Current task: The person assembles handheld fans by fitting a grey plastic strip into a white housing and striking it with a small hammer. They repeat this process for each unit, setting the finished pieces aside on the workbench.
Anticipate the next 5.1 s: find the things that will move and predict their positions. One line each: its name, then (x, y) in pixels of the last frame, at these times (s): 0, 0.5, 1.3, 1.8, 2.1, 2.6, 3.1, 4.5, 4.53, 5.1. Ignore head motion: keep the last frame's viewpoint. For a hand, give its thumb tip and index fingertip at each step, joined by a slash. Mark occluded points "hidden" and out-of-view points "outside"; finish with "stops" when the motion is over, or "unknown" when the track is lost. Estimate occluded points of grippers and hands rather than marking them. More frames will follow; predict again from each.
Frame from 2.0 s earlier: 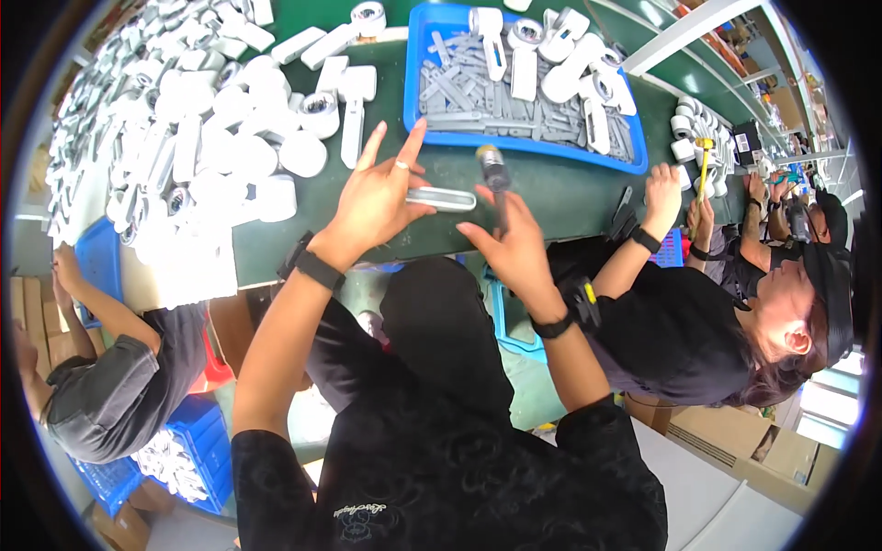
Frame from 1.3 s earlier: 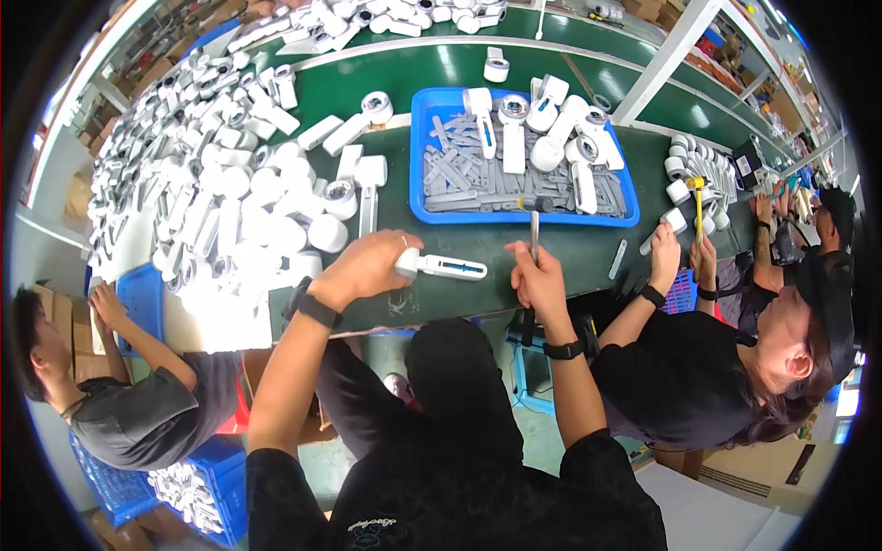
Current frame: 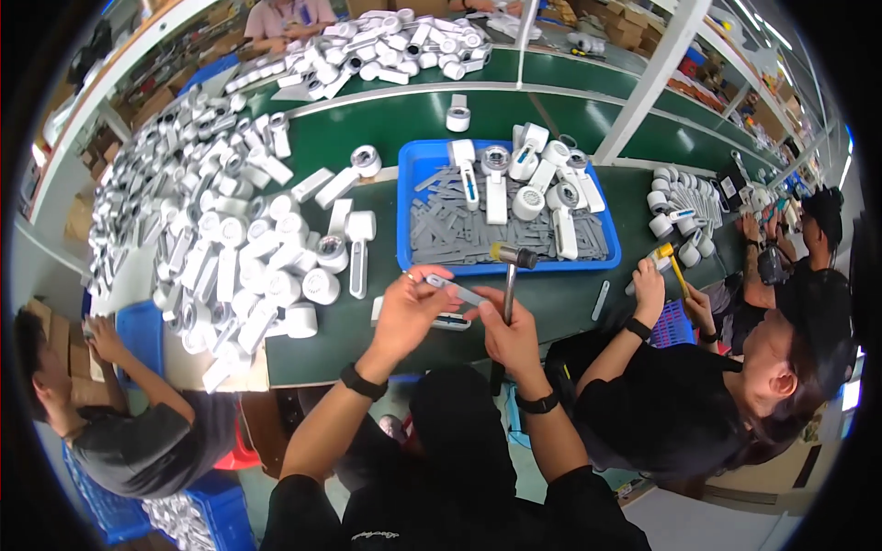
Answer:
small hammer with metal shaft: (509, 300) (491, 312) (474, 306) (483, 308) (483, 314) (495, 353) (490, 350) (492, 298) (497, 302) (492, 306)
white handheld fan: (430, 318) (406, 324) (412, 320) (415, 317) (420, 317) (426, 317) (421, 322) (230, 211) (233, 201) (174, 202)
grey plastic strip: (456, 289) (444, 317) (439, 322) (442, 323) (446, 323) (449, 322) (442, 325) hidden hidden hidden
left hand: (451, 289)/(446, 274) (420, 331)/(414, 297) (424, 331)/(422, 313) (420, 331)/(421, 311) (433, 333)/(444, 322) (437, 329)/(443, 322) (431, 331)/(441, 298) (231, 185)/(243, 184) (228, 180)/(237, 178) (192, 206)/(173, 193)
right hand: (487, 303)/(477, 301) (469, 319)/(465, 314) (462, 323)/(455, 318) (463, 316)/(459, 320) (464, 318)/(459, 320) (504, 357)/(496, 334) (488, 352)/(484, 327) (497, 305)/(484, 292) (499, 308)/(487, 294) (495, 314)/(484, 301)

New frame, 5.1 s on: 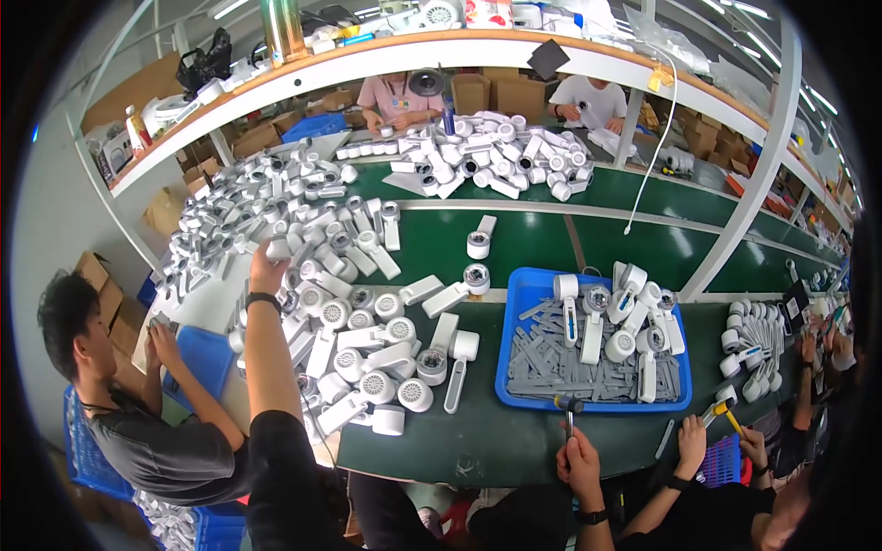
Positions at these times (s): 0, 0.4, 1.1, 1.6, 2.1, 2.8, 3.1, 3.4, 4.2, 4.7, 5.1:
small hammer with metal shaft: (571, 433) (570, 431) (571, 430) (572, 430) (586, 435) (574, 433) (576, 438) (575, 438) (581, 449) (594, 454) (563, 442)
white handheld fan: (568, 304) (568, 304) (550, 302) (472, 435) (506, 427) (500, 426) (500, 426) (500, 426) (500, 426) (507, 426) (499, 423)
grey plastic strip: hidden hidden hidden hidden hidden hidden hidden hidden (543, 442) (547, 444) (525, 435)
grey plastic strip: hidden hidden hidden hidden hidden hidden hidden hidden (519, 435) (501, 431) (492, 430)
left hand: (293, 259)/(276, 240) (333, 277)/(334, 259) (555, 326)/(553, 303) (484, 463)/(487, 449) (537, 419)/(534, 404) (565, 340)/(570, 337) (545, 332)/(542, 326) (518, 346)/(529, 341) (532, 442)/(533, 439) (512, 449)/(519, 422) (500, 439)/(505, 416)
right hand: (572, 441)/(564, 426) (567, 435)/(558, 419) (571, 436)/(558, 425) (572, 434)/(559, 424) (578, 438)/(570, 426) (561, 440)/(561, 423) (560, 441)/(555, 425) (560, 441)/(553, 430) (564, 446)/(558, 436) (573, 455)/(569, 450) (547, 442)/(543, 435)

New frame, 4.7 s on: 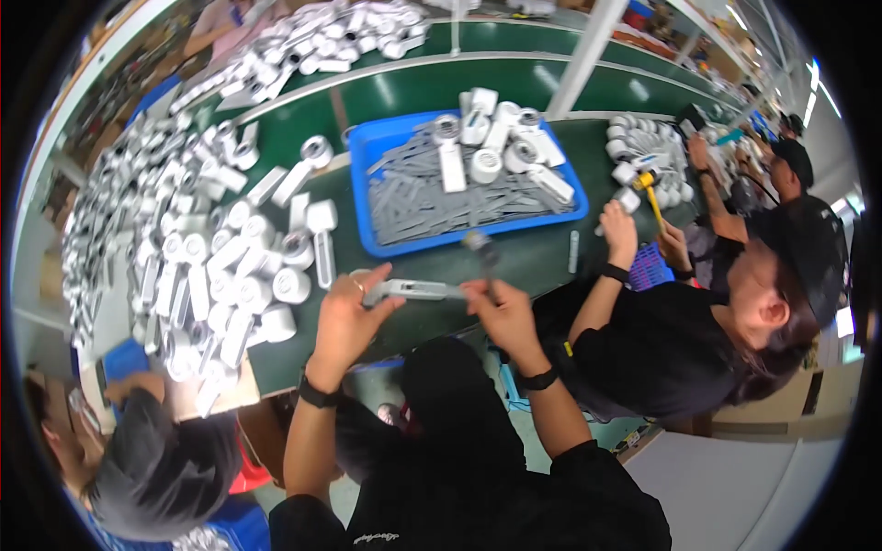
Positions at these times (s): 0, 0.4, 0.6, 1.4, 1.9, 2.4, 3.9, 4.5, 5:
small hammer with metal shaft: (491, 284) (453, 283) (453, 284) (454, 271) (483, 268) (471, 292) (447, 270) (454, 274) (491, 312)
white handheld fan: (393, 289) (385, 291) (389, 292) (393, 290) (396, 289) (371, 291) (389, 290) (397, 288) (396, 288)
grey plastic strip: (433, 289) (409, 289) (410, 290) (414, 291) (431, 274) (402, 288) (412, 289) stops
left hand: (397, 307)/(390, 276) (387, 303)/(379, 277) (388, 301)/(381, 277) (394, 302)/(395, 280) (387, 297)/(375, 257) (347, 280)/(396, 249) (392, 299)/(388, 288) (404, 297)/(408, 284) (403, 297)/(414, 290)
right hand: (468, 292)/(463, 288) (435, 288)/(429, 283) (436, 291)/(431, 287) (435, 283)/(431, 283) (459, 271)/(451, 270) (431, 306)/(424, 290) (432, 285)/(428, 282) (435, 282)/(434, 287) (487, 315)/(479, 287)

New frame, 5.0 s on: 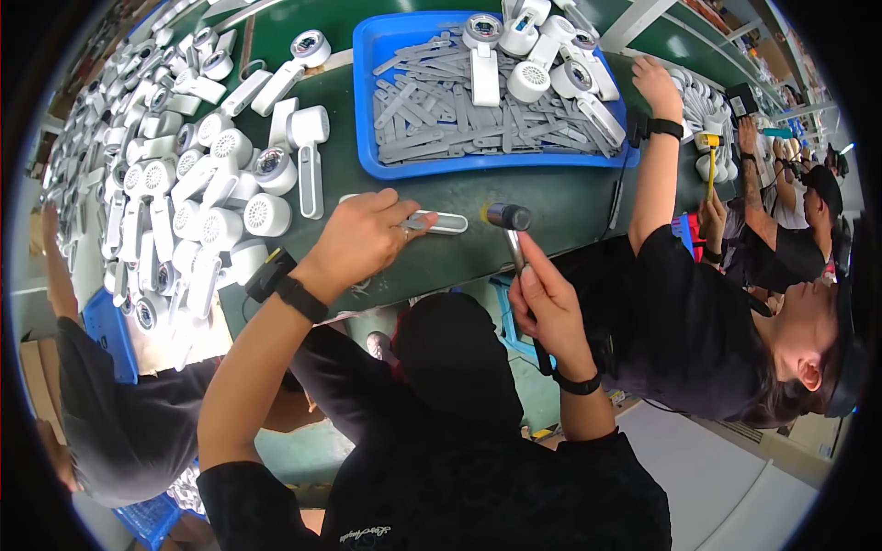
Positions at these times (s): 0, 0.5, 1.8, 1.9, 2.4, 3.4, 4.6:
small hammer with metal shaft: (521, 264) (490, 253) (485, 207) (481, 204) (516, 225) (466, 212) (476, 212)
white handheld fan: (405, 218) (407, 214) (410, 246) (410, 242) (396, 222) (388, 222) (404, 222)
grey plastic strip: hidden hidden (348, 218) (344, 218) (331, 219) (417, 222) (434, 227)
left hand: (413, 230)/(427, 223) (412, 232)/(425, 217) (384, 275)/(386, 208) (388, 270)/(382, 212) (339, 198)/(344, 158) (399, 232)/(391, 208) (412, 235)/(420, 219)
right hand: (516, 268)/(509, 229) (494, 263)/(486, 222) (462, 218)/(463, 212) (465, 209)/(457, 221) (479, 230)/(465, 217) (451, 226)/(437, 214) (468, 219)/(461, 199)

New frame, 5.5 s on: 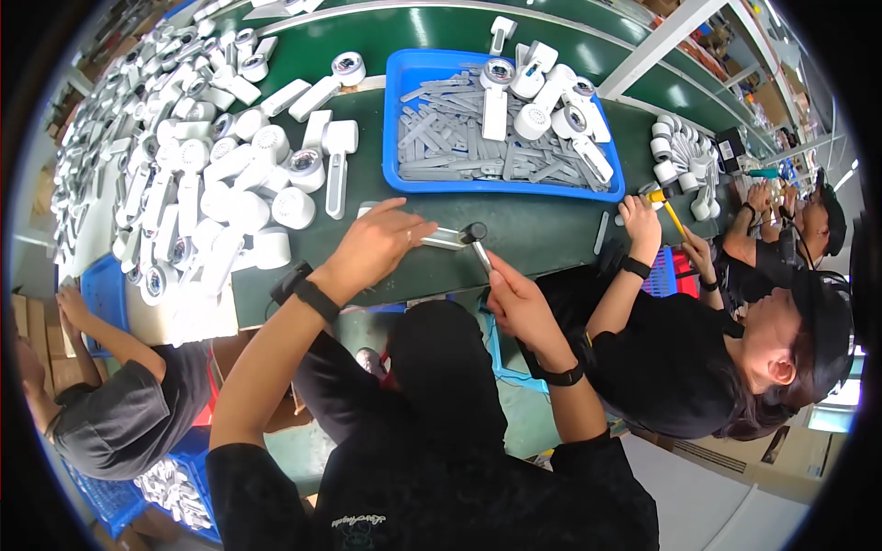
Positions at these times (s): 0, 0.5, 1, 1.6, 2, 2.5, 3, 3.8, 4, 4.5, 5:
small hammer with metal shaft: (489, 270) (483, 260) (429, 259) (420, 258) (404, 267) (487, 211) (467, 234) (485, 225) (479, 227) (490, 221) (493, 225)
white handheld fan: (418, 230) (377, 245) (376, 236) (381, 234) (375, 238) (267, 160) (129, 146) hidden hidden hidden hidden
white handheld fan: (533, 69) (533, 69) (533, 69) (533, 69) (533, 69) (533, 69) (533, 69) (532, 70) (523, 57) (371, 231) (415, 220)
grey plastic strip: (441, 237) (367, 272) (363, 248) (367, 245) (355, 256) (255, 184) hidden hidden hidden hidden hidden
left hand: (417, 240)/(431, 232) (353, 262)/(380, 251) (359, 270)/(360, 249) (361, 272)/(362, 251) (364, 267)/(314, 216) (257, 203)/(245, 177) (136, 133)/(126, 143) (526, 89)/(499, 61) (515, 72)/(504, 58) (373, 280)/(367, 258) (448, 263)/(443, 236)
right hand: (491, 275)/(481, 252) (487, 270)/(475, 244) (436, 269)/(420, 235) (429, 272)/(414, 235) (410, 285)/(393, 246) (491, 226)/(485, 199) (472, 246)/(463, 221) (468, 233)/(468, 236) (467, 233)/(467, 238) (474, 226)/(476, 232) (463, 235)/(478, 229)

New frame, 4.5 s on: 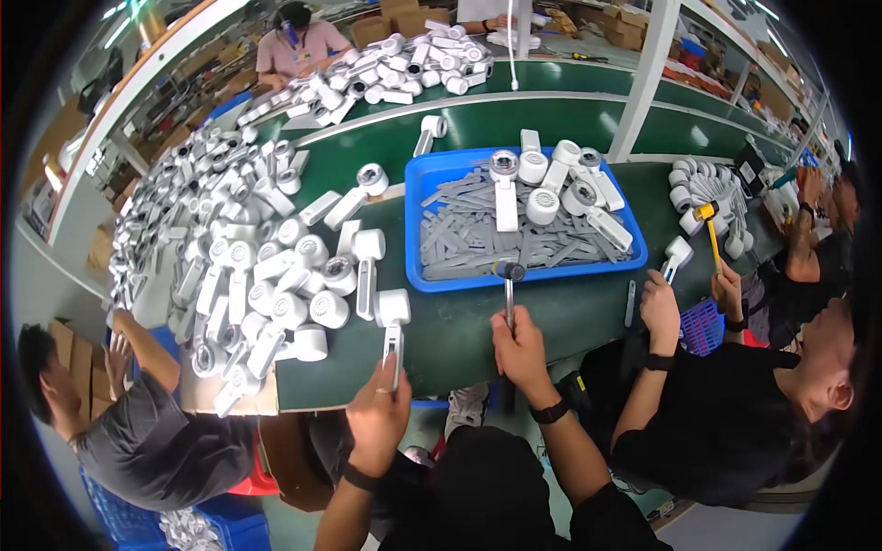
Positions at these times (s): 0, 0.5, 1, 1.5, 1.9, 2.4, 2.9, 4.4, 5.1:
small hammer with metal shaft: (510, 313) (512, 316) (500, 319) (521, 323) (563, 316) (555, 309) (530, 323) (503, 332) (533, 375)
white handheld fan: (393, 331) (435, 319) (439, 319) (438, 317) (444, 316) (439, 339) stops
grey plastic strip: hidden hidden hidden (464, 322) (509, 311) (509, 303) (478, 328) (456, 342) (462, 341)
left hand: (399, 375)/(390, 355) (467, 357)/(462, 332) (425, 248)/(420, 239) (437, 314)/(442, 309) (429, 332)/(433, 293) (427, 329)/(399, 324) (434, 347)/(431, 327) (432, 349)/(432, 326) (444, 349)/(451, 338)
right hand: (494, 319)/(498, 325) (484, 329)/(499, 322) (475, 335)/(495, 323) (496, 330)/(488, 310) (536, 322)/(530, 316) (535, 310)/(527, 307) (506, 330)/(499, 323) (481, 337)/(478, 339) (532, 380)/(523, 350)

